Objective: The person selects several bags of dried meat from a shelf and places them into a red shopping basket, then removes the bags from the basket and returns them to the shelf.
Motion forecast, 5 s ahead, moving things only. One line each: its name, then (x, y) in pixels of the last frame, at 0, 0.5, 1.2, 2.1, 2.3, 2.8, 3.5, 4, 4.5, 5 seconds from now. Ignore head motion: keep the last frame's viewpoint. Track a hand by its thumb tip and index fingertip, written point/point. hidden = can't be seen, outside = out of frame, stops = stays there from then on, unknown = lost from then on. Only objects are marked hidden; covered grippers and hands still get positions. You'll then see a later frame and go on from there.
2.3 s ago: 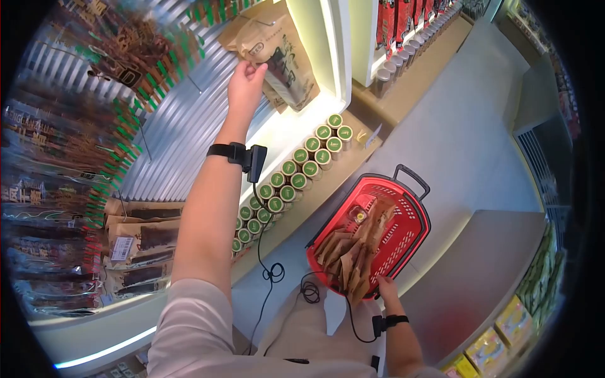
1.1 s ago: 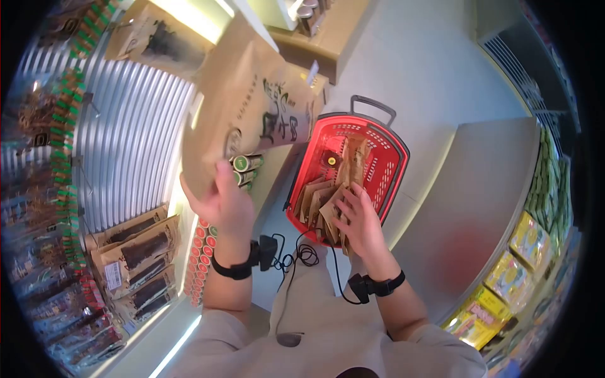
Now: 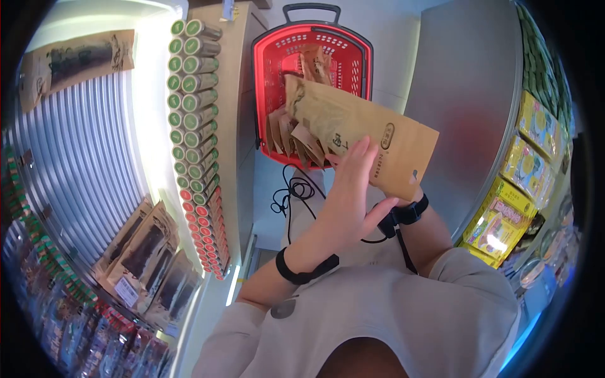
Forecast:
kraft paper dried meat bag: (359, 132) (356, 129) (336, 145) stops
kraft paper dried meat bag: (80, 61) (80, 61) (80, 61) (101, 44) (133, 37) (315, 123) (325, 103) (166, 211) (153, 235) (142, 224)
left hand: (386, 196)/(372, 146) (370, 158)/(352, 134) (91, 96)/(87, 100) (96, 68)/(97, 70) (131, 72)/(128, 70) (384, 158)/(382, 148) (334, 163)/(296, 120) (200, 242)/(180, 221) (169, 267)/(156, 251) (158, 256)/(148, 243)
right hand: (390, 151)/(367, 138) (356, 129)/(343, 135) (341, 129)/(335, 136) (347, 134)/(348, 131) (343, 112)/(350, 97) (386, 139)/(354, 131) (373, 111)/(323, 98) (181, 230)/(153, 192) (148, 246)/(143, 241) (136, 232)/(134, 228)

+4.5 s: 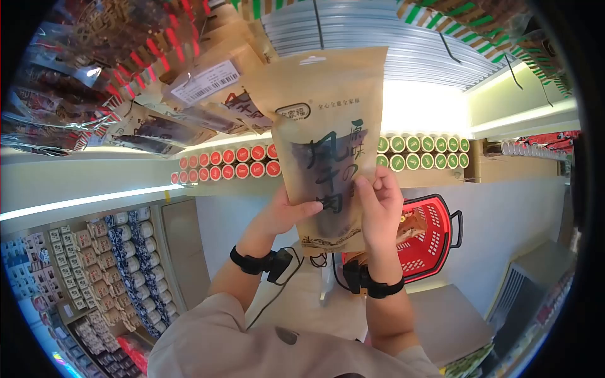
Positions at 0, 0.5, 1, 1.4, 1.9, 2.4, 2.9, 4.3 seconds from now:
kraft paper dried meat bag: (365, 271) (365, 271) (365, 271) (365, 271) (365, 271) (365, 271) (366, 279) (431, 261)
kraft paper dried meat bag: (324, 151) (341, 133) (340, 149) (335, 113) (330, 62) (321, 54) stops
left hand: (319, 204)/(321, 169) (331, 185)/(337, 159) (332, 194)/(337, 174) (328, 142)/(327, 122) (315, 74)/(310, 77) (330, 87)/(296, 67) (365, 257)/(364, 246) (443, 279)/(457, 246)
right hand: (359, 180)/(364, 169) (373, 158)/(377, 154) (373, 167)/(376, 163) (365, 124)/(366, 123) (356, 65)/(355, 66) (374, 99)/(380, 92) (385, 291)/(390, 288) (501, 301)/(482, 313)

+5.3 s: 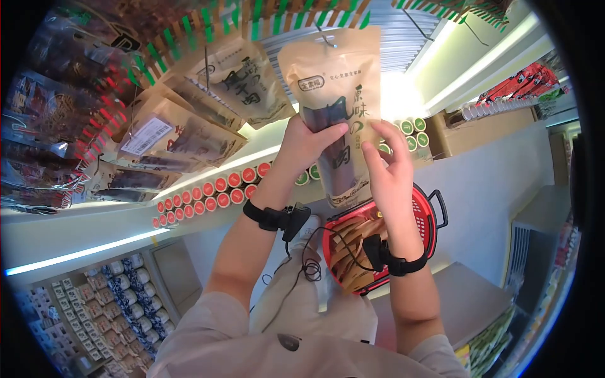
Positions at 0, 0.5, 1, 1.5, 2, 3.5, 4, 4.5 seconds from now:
kraft paper dried meat bag: (336, 113) (310, 76) (296, 58) (289, 50) stops
kraft paper dried meat bag: hidden hidden (366, 272) (376, 277) (443, 298) (388, 107) (393, 97) (375, 76)
left hand: (342, 127)/(340, 117) (315, 69)/(315, 64) (312, 62)/(306, 63) (360, 242)/(362, 226) (424, 287)/(439, 270) (391, 131)/(385, 122) (395, 125)/(392, 117) (384, 96)/(377, 93)
right hand: (369, 147)/(376, 128) (397, 256)/(399, 251) (364, 283)/(364, 286) (381, 284)/(376, 288) (458, 315)/(452, 309) (398, 279)/(388, 274) stops

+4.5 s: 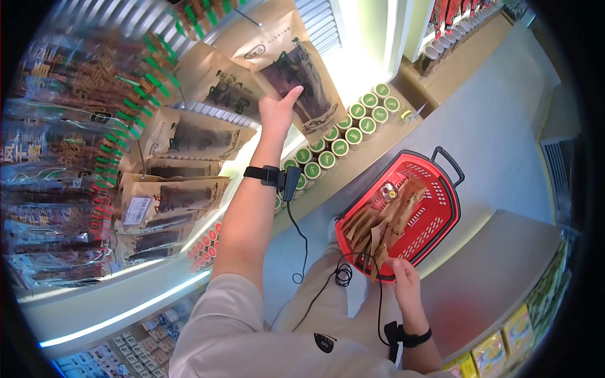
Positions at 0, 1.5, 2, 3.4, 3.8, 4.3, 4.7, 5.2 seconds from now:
kraft paper dried meat bag: (288, 76) (275, 51) (272, 58) (277, 55) (281, 54) (283, 54) (283, 60) (283, 60)
left hand: (301, 91)/(296, 90) (286, 65)/(280, 63) (298, 125)/(294, 124) (264, 62)/(250, 61) (266, 14)/(253, 6) (267, 12)/(259, 9) (328, 117)/(315, 102) (389, 264)/(379, 260)
right hand: (397, 261)/(386, 261) (393, 257)/(387, 259) (390, 266)/(388, 270) (387, 273)/(387, 275) (388, 274)/(389, 276) (390, 275)/(390, 276) (390, 274)/(390, 277) (373, 287)/(373, 286)

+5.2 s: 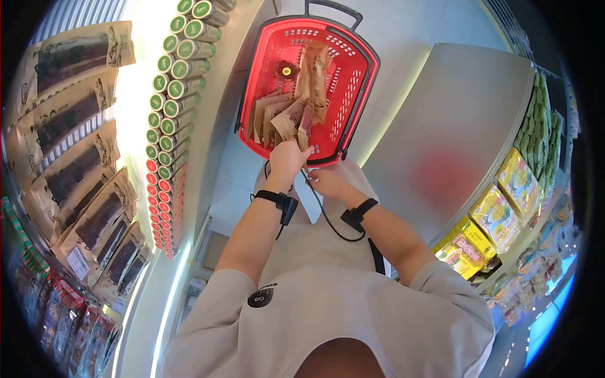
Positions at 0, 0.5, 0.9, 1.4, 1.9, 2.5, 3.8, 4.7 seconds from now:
kraft paper dried meat bag: (304, 128) (310, 150) (314, 261) (286, 324) outside hidden outside (86, 1)
left hand: (309, 150)/(296, 151) (303, 197)/(300, 190) outside/(277, 374) outside/(186, 377) outside outside (366, 286)/(336, 278) (362, 208)/(343, 204)
right hand: (309, 182)/(312, 179) (351, 174)/(353, 145) (326, 314)/(311, 291) outside unknown

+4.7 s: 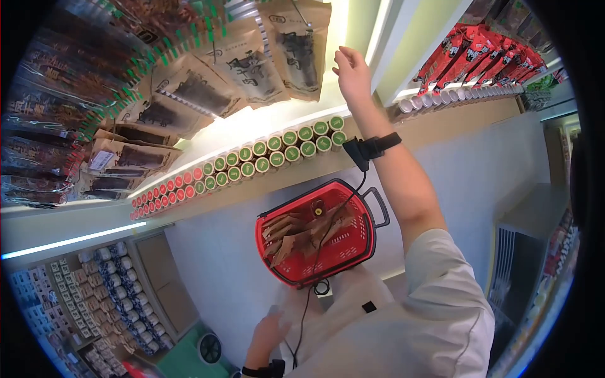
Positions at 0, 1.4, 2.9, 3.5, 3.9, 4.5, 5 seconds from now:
kraft paper dried meat bag: hidden (281, 248) (156, 193) (160, 156) (160, 131) (133, 149) (139, 146)
left hand: (291, 323)/(282, 313) (279, 265)/(275, 265) (218, 290)/(217, 281) (207, 286)/(204, 278) (220, 288)/(219, 280) (223, 283)/(221, 275) (223, 283)/(223, 276)
right hand: (340, 55)/(341, 51) (323, 258)/(324, 260) (157, 204)/(157, 191) (157, 161)/(161, 151) (162, 138)/(167, 129) (121, 124)/(118, 114) (110, 114)/(121, 104)

